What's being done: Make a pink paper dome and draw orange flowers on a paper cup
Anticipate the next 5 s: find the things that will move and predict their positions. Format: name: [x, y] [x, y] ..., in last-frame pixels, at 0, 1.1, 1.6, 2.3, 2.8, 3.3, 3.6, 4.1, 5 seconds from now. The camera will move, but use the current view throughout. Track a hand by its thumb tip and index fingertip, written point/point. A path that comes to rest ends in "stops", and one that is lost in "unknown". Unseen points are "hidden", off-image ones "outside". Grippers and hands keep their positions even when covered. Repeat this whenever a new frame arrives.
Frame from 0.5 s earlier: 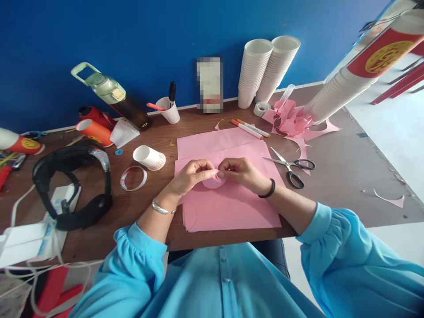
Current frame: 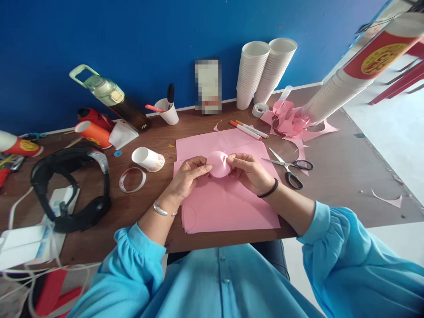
pink paper circle: [219, 164] [214, 164] [216, 166] [207, 166] [215, 169] [209, 168] [213, 171] stops
left hand: [212, 166]/[207, 169] [212, 167]/[210, 169] [215, 168]/[211, 172] [209, 163]/[201, 170] [214, 169]/[209, 174] [207, 159]/[206, 163] [212, 164]/[208, 170] [213, 172]/[212, 175] [214, 166]/[211, 178]
right hand: [226, 159]/[231, 168] [239, 163]/[235, 161] [229, 181]/[230, 177] [220, 168]/[221, 172] [217, 163]/[219, 166] [214, 166]/[219, 165] [219, 162]/[221, 163] [215, 166]/[216, 156] [214, 165]/[215, 172]

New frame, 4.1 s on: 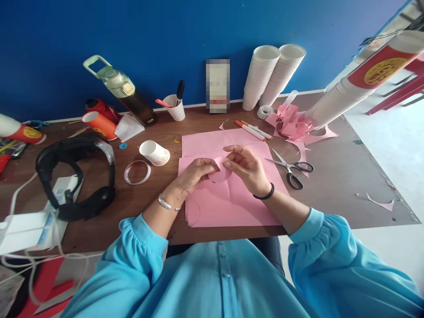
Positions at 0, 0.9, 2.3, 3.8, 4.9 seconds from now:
pink paper circle: [220, 170] [219, 170] [220, 167] [223, 159] [219, 153]
left hand: [220, 167]/[218, 171] [221, 162]/[217, 174] [217, 158]/[217, 166] [218, 159]/[213, 148] [211, 154]/[207, 149]
right hand: [224, 162]/[223, 152] [222, 161]/[221, 168] [221, 161]/[225, 167] [229, 154]/[232, 159] [228, 155]/[231, 158]

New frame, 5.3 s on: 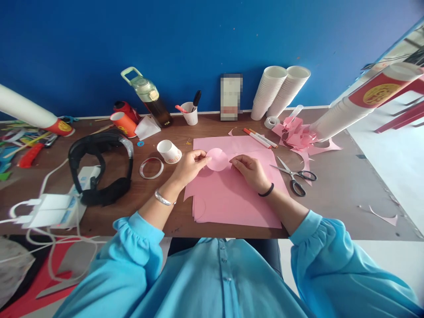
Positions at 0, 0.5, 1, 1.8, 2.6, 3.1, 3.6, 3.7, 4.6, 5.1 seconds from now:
pink paper circle: [217, 160] [175, 183] [175, 183] [175, 183] [175, 183] [175, 183] [169, 180] [176, 166] [203, 174] [204, 171]
white paper cup: [170, 152] [170, 152] [170, 152] [167, 150] [177, 168] [153, 166] [145, 190] [172, 184] [200, 182] [201, 180]
left hand: [213, 160]/[207, 163] [163, 186]/[162, 179] [155, 178]/[157, 178] [173, 155]/[163, 137] [172, 178]/[161, 153] [161, 171]/[146, 153] [160, 190]/[142, 178] [180, 189]/[168, 176] [209, 180]/[207, 161] [211, 182]/[201, 155]
right hand: [233, 161]/[232, 167] [230, 171]/[227, 173] [223, 189]/[222, 189] [222, 203]/[222, 204] [223, 204]/[220, 205] [195, 195]/[196, 196] [178, 181]/[180, 182] [187, 177]/[182, 173] [218, 184]/[209, 180] [216, 186]/[209, 179]

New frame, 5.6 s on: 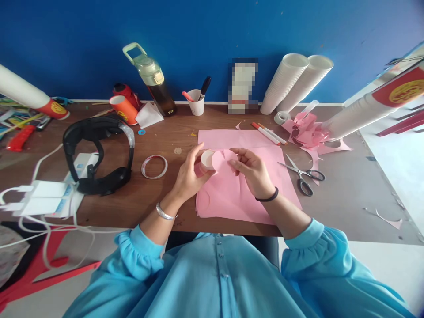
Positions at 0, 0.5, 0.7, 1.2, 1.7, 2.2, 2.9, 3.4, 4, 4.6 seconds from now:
pink paper circle: [224, 163] [231, 171] [237, 174] [234, 174] [231, 172] [207, 151] [208, 155] [209, 157] [209, 158] [192, 145]
white paper cup: [207, 163] [210, 154] [210, 154] [210, 154] [210, 154] [210, 154] [209, 164] [210, 167] [210, 167] [213, 159]
left hand: [216, 172]/[204, 143] [221, 170]/[218, 167] [235, 169]/[229, 176] [235, 166]/[233, 171] [230, 166]/[224, 162] [205, 142]/[197, 140] [203, 147]/[199, 144] [204, 150]/[201, 145] [204, 151]/[201, 146] [187, 140]/[182, 138]
right hand: [229, 160]/[230, 152] [236, 166]/[235, 168] [238, 163]/[238, 173] [239, 172]/[237, 178] [233, 173]/[233, 177] [221, 158]/[223, 165] [207, 165]/[209, 144] [206, 172]/[210, 149] [207, 171]/[212, 146] [210, 169]/[213, 149]

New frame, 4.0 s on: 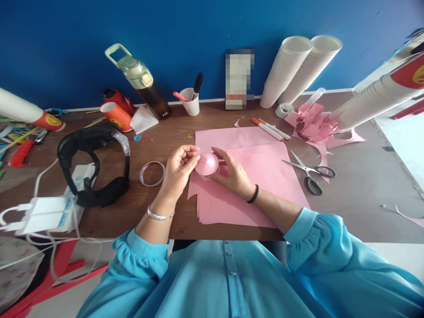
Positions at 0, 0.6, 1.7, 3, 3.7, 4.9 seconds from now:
pink paper circle: [207, 163] [188, 151] [184, 175] [230, 177] [223, 175] [222, 172]
white paper cup: [207, 174] [211, 164] [170, 137] stops
left hand: [201, 156]/[198, 150] [182, 145]/[177, 143] [177, 170]/[177, 166] [231, 179]/[228, 172] [225, 170]/[223, 161] [227, 168]/[224, 171]
right hand: [206, 176]/[210, 149] [209, 174]/[211, 151] [172, 146]/[173, 129] [234, 169]/[236, 179] [228, 170]/[234, 173] [233, 169]/[234, 172]

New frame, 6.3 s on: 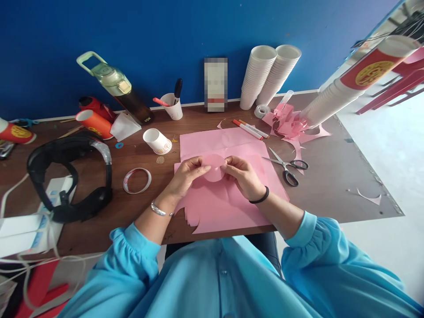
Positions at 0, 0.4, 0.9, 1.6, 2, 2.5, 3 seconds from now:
pink paper circle: [213, 168] [209, 167] [209, 161] [205, 162] [208, 174] [210, 192] [210, 192]
thin tape roll: [137, 181] [137, 181] [137, 181] [137, 181] [137, 181] [135, 182] [190, 189]
left hand: [211, 167]/[207, 170] [207, 162]/[200, 170] [208, 161]/[204, 160] [203, 161]/[202, 158] [207, 167]/[203, 171] [147, 193]/[147, 183] [188, 203]/[188, 211]
right hand: [220, 165]/[224, 168] [209, 178]/[220, 180] [224, 184]/[225, 164] [217, 220]/[216, 202] [217, 197]/[214, 185] [222, 192]/[218, 187] [220, 194]/[218, 192]

